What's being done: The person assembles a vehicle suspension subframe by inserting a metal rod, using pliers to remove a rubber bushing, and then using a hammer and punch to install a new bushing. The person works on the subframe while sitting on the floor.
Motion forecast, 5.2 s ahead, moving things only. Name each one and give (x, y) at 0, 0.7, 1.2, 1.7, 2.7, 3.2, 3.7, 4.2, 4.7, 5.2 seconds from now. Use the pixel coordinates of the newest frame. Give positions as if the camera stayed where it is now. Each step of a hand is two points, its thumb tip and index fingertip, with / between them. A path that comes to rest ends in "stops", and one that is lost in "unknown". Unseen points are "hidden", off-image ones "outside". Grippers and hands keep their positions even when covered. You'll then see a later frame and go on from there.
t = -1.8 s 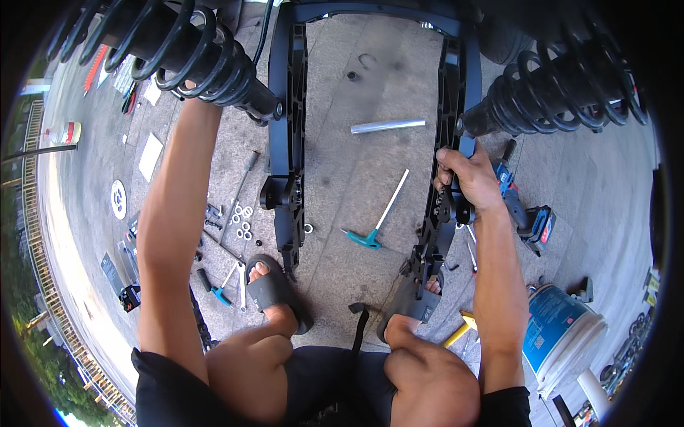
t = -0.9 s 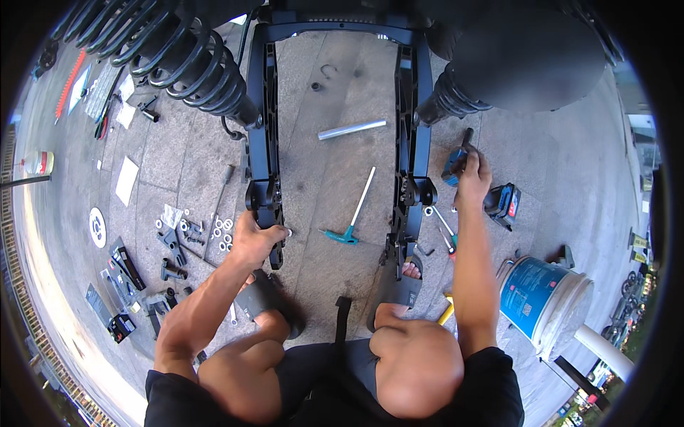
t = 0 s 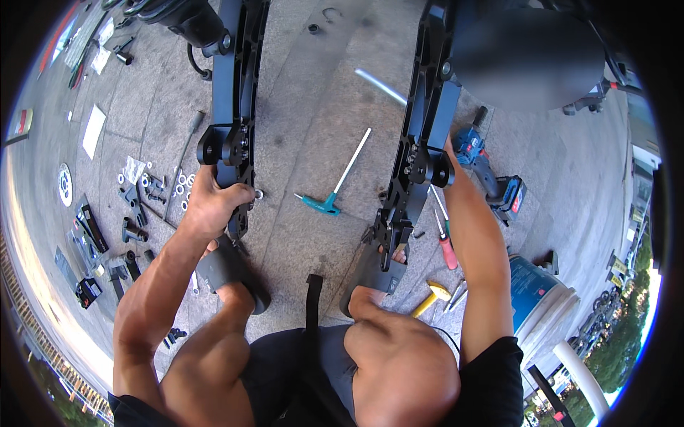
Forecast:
black U-shaped suspension subframe: (230, 85) outside (233, 74) (227, 60) outside outside outside outside outside outside
silver metal tube: (387, 90) (487, 136) (454, 167) (437, 155) (461, 246) hidden hidden hidden outside outside
left hand: (248, 192)/(240, 167) (249, 189)/(240, 168) (246, 185)/(236, 166) (236, 186)/(228, 162) (262, 178)/(248, 164) (258, 171)/(245, 158) (257, 172)/(248, 160) (255, 173)/(246, 163) (249, 172)/(242, 161) (246, 170)/(242, 163)
right hand: (412, 113)/(415, 107) (485, 176)/(485, 170) (462, 211)/(463, 192) (427, 181)/(434, 159) (448, 262)/(453, 233) outside outside outside outside outside

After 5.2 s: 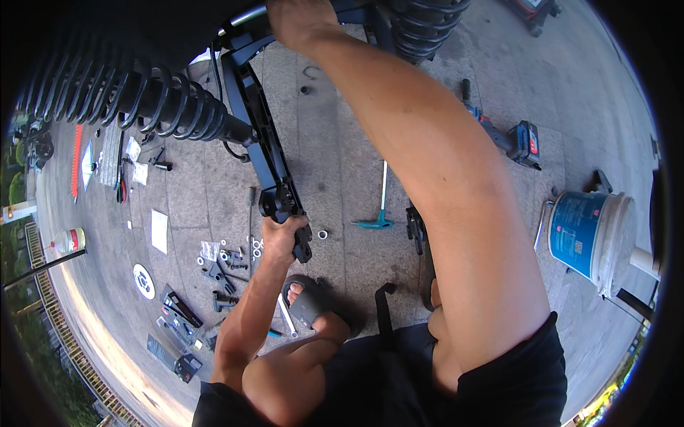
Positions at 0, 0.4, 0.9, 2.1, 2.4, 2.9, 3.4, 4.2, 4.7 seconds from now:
black U-shaped suspension subframe: (262, 38) (275, 34) (274, 36) (275, 36) (274, 36) (273, 36) (284, 32) (256, 47) (257, 48)
silver metal tube: (256, 14) hidden hidden hidden hidden hidden outside (282, 48) (284, 50)
right hand: (277, 5)/outside (279, 13)/outside (278, 9)/outside (283, 5)/outside (284, 9)/outside (281, 11)/(283, 4) (296, 18)/(302, 12) (257, 32)/(263, 32) (246, 35)/(257, 36)

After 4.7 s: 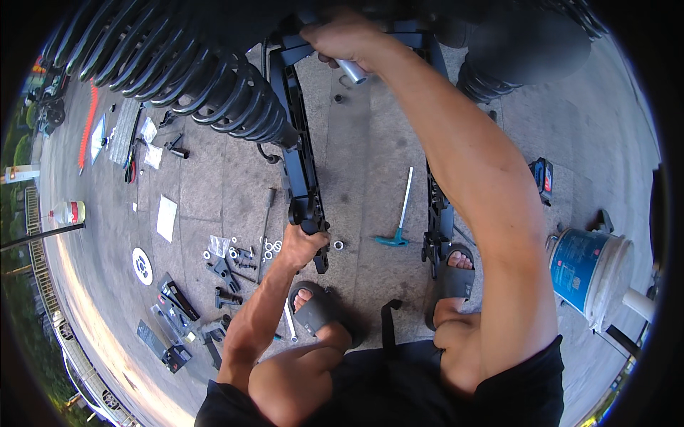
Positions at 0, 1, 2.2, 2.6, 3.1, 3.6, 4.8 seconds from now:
black U-shaped suspension subframe: (299, 48) (353, 39) (360, 41) (358, 43) (350, 45) stops
silver metal tube: (342, 59) (374, 221) (328, 245) stops
left hand: (323, 239)/(320, 224) (325, 234)/(318, 222) (329, 231)/(313, 198) (326, 232)/(314, 208) (320, 233)/(311, 221) (312, 240)/(300, 222) (239, 43)/(249, 43)
right hand: (299, 34)/(308, 36) (365, 218)/(377, 203) (385, 25)/(433, 26) (374, 43)/(422, 22) (429, 178)/(437, 153) (423, 170)/(426, 144) (425, 179)/(424, 160)

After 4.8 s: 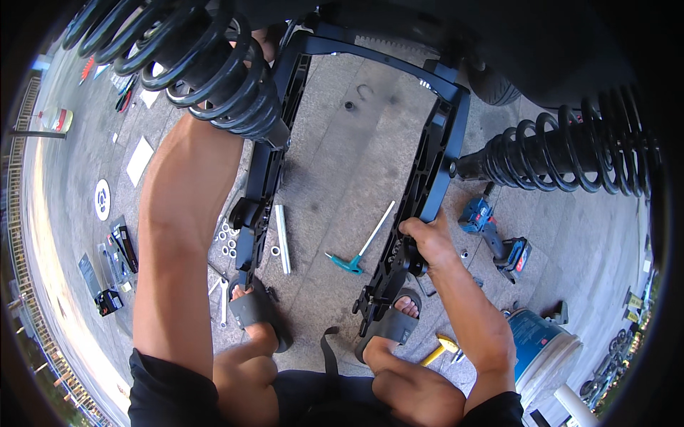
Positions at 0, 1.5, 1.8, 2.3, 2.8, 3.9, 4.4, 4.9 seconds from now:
black U-shaped suspension subframe: (379, 57) (355, 180) (361, 191) (364, 216) (350, 216) (350, 224) stops
silver metal tube: (283, 239) (283, 239) (283, 239) (283, 239) (283, 239) (359, 181) stops
left hand: (274, 12)/(285, 16) (286, 244)/(269, 218) (291, 263)/(276, 241) (300, 286)/(284, 261) (292, 285)/(278, 259) (370, 188)/(374, 169) (340, 191)/(347, 176) (337, 186)/(344, 175)
right hand: (403, 222)/(410, 201) (379, 298)/(396, 269) (380, 305)/(391, 279) (383, 320)/(390, 298) (379, 317)/(389, 294) (400, 186)/(403, 169) (402, 188)/(400, 178) (399, 191)/(394, 181)

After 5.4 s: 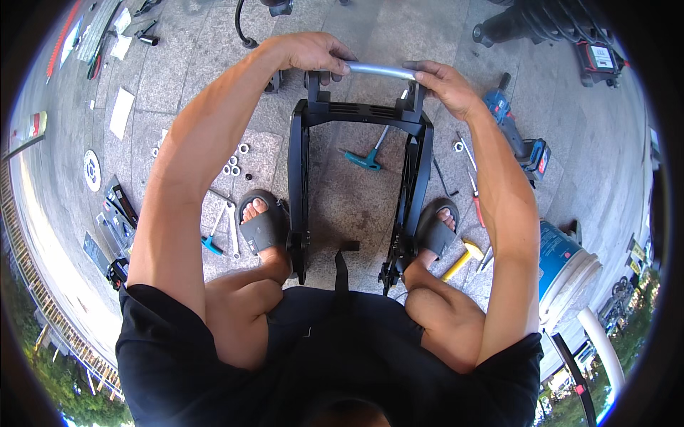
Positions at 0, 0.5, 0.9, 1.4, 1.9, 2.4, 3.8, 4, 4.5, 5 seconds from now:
black U-shaped suspension subframe: (363, 113) (363, 113) (363, 113) (363, 113) (359, 113) (361, 114) (361, 114) (361, 114) (376, 120) (378, 122)
silver metal tube: (369, 69) (376, 69) (392, 82) (260, 139) (273, 154) (287, 167) (287, 167) (287, 167) hidden hidden
red-handled screwdriver: (477, 203) (477, 203) (477, 203) (477, 203) (477, 203) (477, 203) (452, 157) (445, 153) (426, 160) (424, 163)
left hand: (348, 71)/(350, 62) (351, 74)/(352, 66) (348, 89)/(354, 78) (240, 164)/(243, 154) (266, 174)/(260, 164) (269, 104)/(260, 108) (330, 65)/(328, 60) (387, 53)/(389, 72) (396, 64)/(402, 87) (399, 70)/(405, 89)
right hand: (414, 76)/(404, 68) (419, 72)/(408, 67) (433, 93)/(422, 80) (408, 106)/(434, 89) (395, 112)/(426, 82) (465, 147)/(473, 135) (459, 184)/(470, 156) (456, 184)/(463, 158) (439, 199)/(450, 166) (435, 201)/(448, 168)

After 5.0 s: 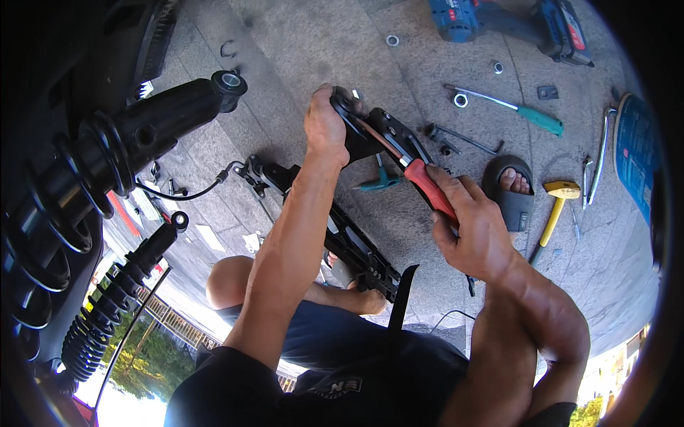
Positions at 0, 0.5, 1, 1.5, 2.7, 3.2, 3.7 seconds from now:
black U-shaped suspension subframe: (358, 144) (358, 146) (360, 143) (358, 141) (355, 139) (335, 138) (338, 145)
red-handled screwdriver: (415, 171) (414, 169) (409, 165) (406, 163) (469, 147) (513, 114) (512, 115)
left hand: (323, 86)/(346, 96) (323, 86)/(345, 98) (324, 87)/(345, 99) (326, 87)/(342, 96) (322, 84)/(337, 91) (313, 82)/(329, 90) (309, 88)/(329, 98)
right hand: (443, 215)/(438, 166) (445, 213)/(434, 162) (437, 201)/(425, 154) (425, 204)/(417, 158) (465, 174)/(476, 146) (543, 139)/(547, 124) (583, 224)/(587, 219)

